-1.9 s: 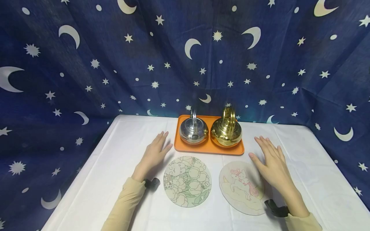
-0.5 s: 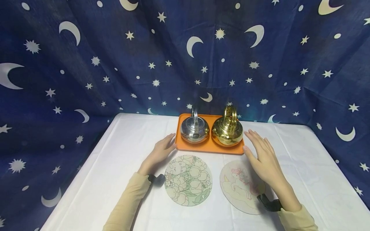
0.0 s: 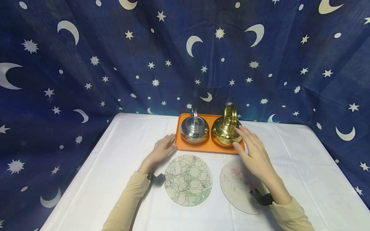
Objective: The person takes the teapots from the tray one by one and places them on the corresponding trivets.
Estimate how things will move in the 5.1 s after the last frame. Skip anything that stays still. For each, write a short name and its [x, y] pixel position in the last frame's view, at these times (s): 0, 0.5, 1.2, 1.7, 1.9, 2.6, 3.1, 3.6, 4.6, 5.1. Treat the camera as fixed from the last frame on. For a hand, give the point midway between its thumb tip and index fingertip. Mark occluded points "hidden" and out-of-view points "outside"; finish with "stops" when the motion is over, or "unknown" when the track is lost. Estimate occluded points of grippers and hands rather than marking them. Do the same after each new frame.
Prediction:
right hand: [237, 136] [226, 132] [213, 129] [208, 127] [207, 126] [200, 123] [198, 123] stops

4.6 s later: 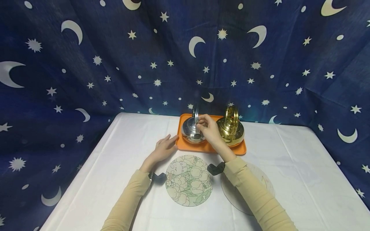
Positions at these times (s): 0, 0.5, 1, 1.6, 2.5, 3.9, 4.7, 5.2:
silver teapot: [195, 130] [195, 130] [195, 131] [193, 132] [193, 141] [193, 164] [191, 173] [190, 175]
right hand: [198, 122] [198, 123] [198, 123] [198, 125] [200, 137] [202, 162] [200, 173] [198, 175]

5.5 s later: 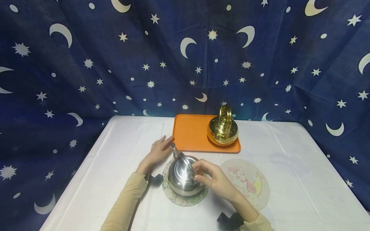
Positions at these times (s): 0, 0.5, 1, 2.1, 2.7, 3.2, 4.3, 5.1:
right hand: [193, 174] [194, 173] [199, 168] [224, 144] [233, 132] [234, 122] stops

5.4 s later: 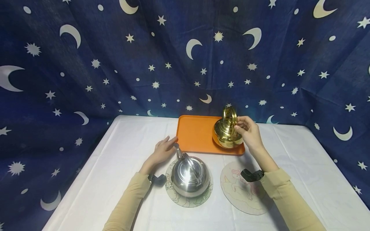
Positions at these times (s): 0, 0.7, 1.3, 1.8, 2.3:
gold teapot: [228, 133] [232, 140] [239, 155] [246, 167] [250, 175]
right hand: [237, 123] [243, 131] [254, 148] [264, 163] [269, 172]

